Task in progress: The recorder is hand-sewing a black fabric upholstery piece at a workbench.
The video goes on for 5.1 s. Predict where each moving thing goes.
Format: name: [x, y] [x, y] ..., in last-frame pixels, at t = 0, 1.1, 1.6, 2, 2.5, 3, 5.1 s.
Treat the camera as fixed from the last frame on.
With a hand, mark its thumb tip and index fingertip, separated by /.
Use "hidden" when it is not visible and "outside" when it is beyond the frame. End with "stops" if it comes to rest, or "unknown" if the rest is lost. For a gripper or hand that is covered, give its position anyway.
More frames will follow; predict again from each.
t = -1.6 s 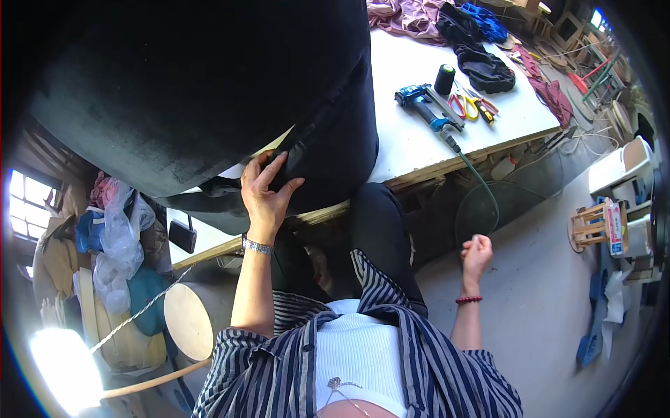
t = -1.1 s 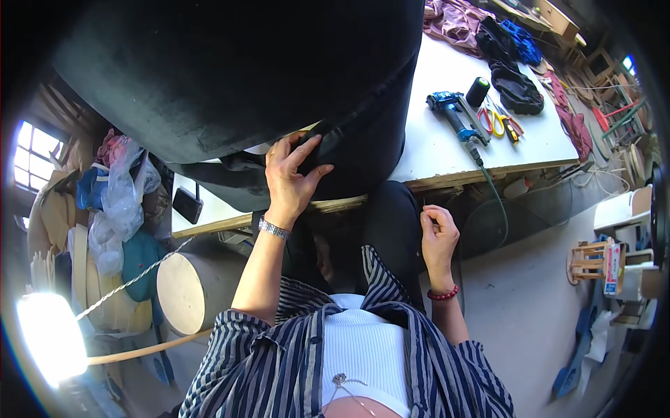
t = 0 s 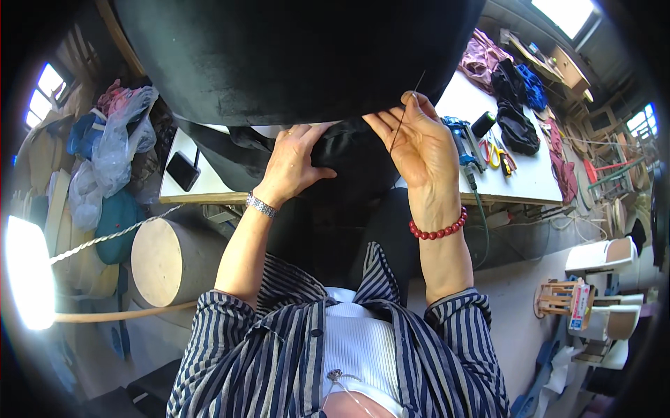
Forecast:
sewing needle with black thread: [419, 83] [452, 180] [535, 240] [547, 260] hidden hidden [371, 136]
black fabric upholstered piece: [304, 73] [310, 102] [310, 102] [310, 102] [310, 102] [310, 102] [312, 114]
left hand: [330, 172]/[331, 122] [384, 234]/[391, 182] [349, 276]/[349, 274] [285, 269]/[281, 263] [261, 238]/[251, 230] [152, 255]/[162, 264] [345, 164]/[338, 165]
right hand: [410, 98]/[410, 96] [453, 188]/[445, 185] [542, 240]/[539, 234] [544, 262]/[542, 262] [556, 272]/[554, 271] [551, 303]/[549, 302] [381, 150]/[377, 143]

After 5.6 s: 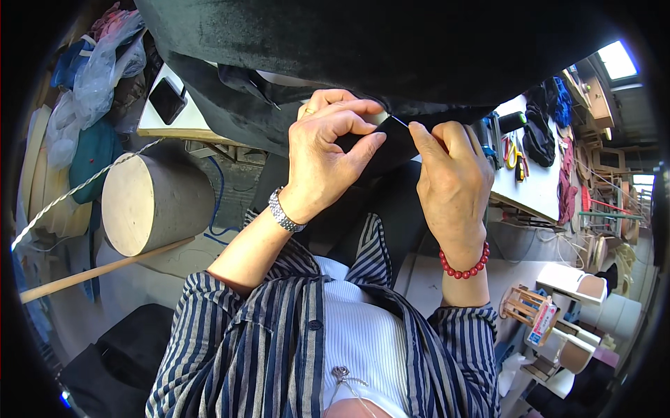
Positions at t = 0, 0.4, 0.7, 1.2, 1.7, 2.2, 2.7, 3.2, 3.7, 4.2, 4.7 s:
sewing needle with black thread: [400, 121] [402, 121] [397, 119] [474, 237] [497, 287] [506, 311] [407, 129] [501, 200] [506, 218] [425, 121] [407, 116]
left hand: [377, 139]/[369, 133] [377, 141]/[369, 135] [375, 141]/[368, 134] [359, 133]/[361, 121] [365, 127]/[370, 116] [385, 131]/[383, 130] [378, 144]/[362, 138] [448, 230]/[464, 183] [327, 240]/[317, 245] [361, 176]/[353, 146] [292, 132]/[304, 149]
right hand: [422, 146]/[420, 124] [429, 146]/[420, 125] [426, 140]/[416, 121] [537, 234]/[530, 245] [528, 376]/[529, 377] [509, 323]/[508, 321] [428, 152]/[423, 138] [505, 198]/[507, 179] [519, 216]/[516, 209] [447, 141]/[442, 134] [431, 132]/[427, 121]

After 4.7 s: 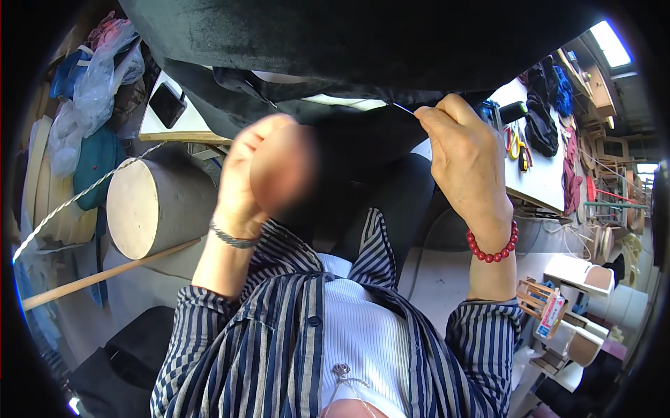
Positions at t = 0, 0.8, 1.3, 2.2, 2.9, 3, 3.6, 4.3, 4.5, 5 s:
sewing needle with black thread: [404, 109] [396, 110] [445, 219] hidden [441, 160] [412, 118] [406, 114] [578, 258] [563, 242] [513, 197]
left hand: [287, 130]/[300, 146] [149, 137]/[105, 136] [378, 170]/[396, 159] [432, 172]/[431, 197] [329, 185]/[332, 164] [359, 138]/[356, 117] [370, 136]/[367, 131] [269, 252]/[266, 250] [297, 203]/[299, 192] [385, 250]/[380, 246]
right hand: [429, 124]/[424, 113] [422, 123]/[418, 119] [455, 220]/[449, 227] [531, 360]/[531, 362] [454, 175]/[455, 168] [433, 141]/[431, 130] [437, 128]/[426, 114] [568, 277]/[565, 285] [572, 347]/[564, 353] [487, 374]/[491, 372]

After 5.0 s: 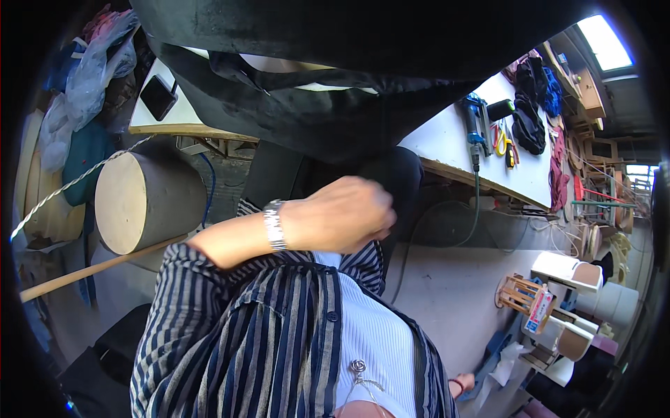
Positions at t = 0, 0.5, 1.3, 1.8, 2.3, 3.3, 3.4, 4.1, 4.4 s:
sewing needle with black thread: [496, 183] [429, 141] [412, 120] [399, 105] [379, 113] hidden hidden [450, 207] [448, 187]
black fabric upholstered piece: [340, 52] [329, 50] [332, 57] [328, 59] [325, 60] [338, 56] [332, 53] stops
left hand: [372, 235]/[367, 232] [350, 119]/[354, 98] [362, 122]/[359, 119] [357, 126]/[357, 125] [355, 126]/[356, 126] [364, 119]/[362, 117] [367, 121]/[358, 111] [376, 119]/[396, 101] [363, 141]/[369, 137]
right hand: [478, 368]/[482, 366] [445, 159]/[444, 151] [508, 227]/[503, 227] [423, 120]/[419, 108] [405, 114]/[400, 115] [476, 361]/[479, 362] [469, 356]/[474, 354] [452, 205]/[448, 209] [442, 199]/[439, 204]

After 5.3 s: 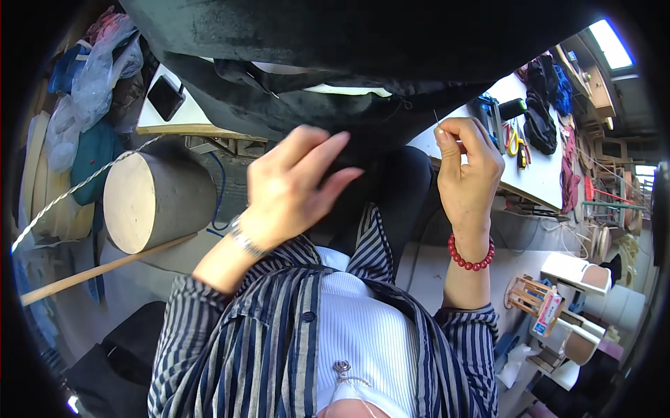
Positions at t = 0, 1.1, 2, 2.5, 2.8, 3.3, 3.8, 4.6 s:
sewing needle with black thread: [435, 117] [415, 101] [407, 108] [583, 250] hidden hidden hidden [424, 98]
left hand: [351, 174]/[344, 139] [379, 124]/[382, 116] [377, 134]/[381, 129] [377, 130]/[384, 114] [407, 149]/[425, 135] [362, 194]/[357, 181] [177, 230]/[171, 214] [388, 131]/[386, 124]
right hand: [438, 129]/[442, 132] [436, 114]/[434, 104] [434, 122]/[425, 111] [578, 288]/[571, 294] [561, 360]/[557, 363] [499, 365]/[499, 365] [511, 287]/[513, 285] [442, 107]/[439, 99]

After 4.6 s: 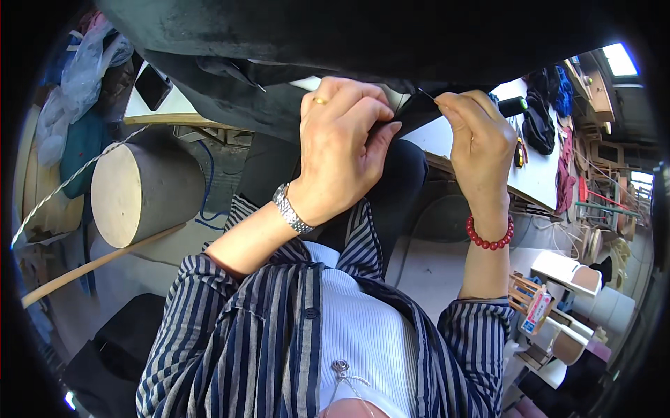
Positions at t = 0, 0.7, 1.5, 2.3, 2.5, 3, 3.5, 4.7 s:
sewing needle with black thread: [427, 94] [425, 97] [416, 102] [429, 99] [431, 97] [422, 91] [413, 96] hidden
left hand: [387, 127]/[385, 120] [392, 128]/[384, 121] [385, 116]/[377, 113] [376, 94]/[368, 90] [376, 85]/[369, 81] [377, 86]/[370, 81] [376, 86]/[368, 80] [188, 106]/[186, 98]
right hand: [446, 105]/[443, 97] [457, 119]/[446, 101] [444, 109]/[438, 103] [456, 111]/[451, 103] [457, 112]/[454, 102] [454, 115]/[444, 98] [441, 104]/[434, 99] [499, 380]/[497, 382]

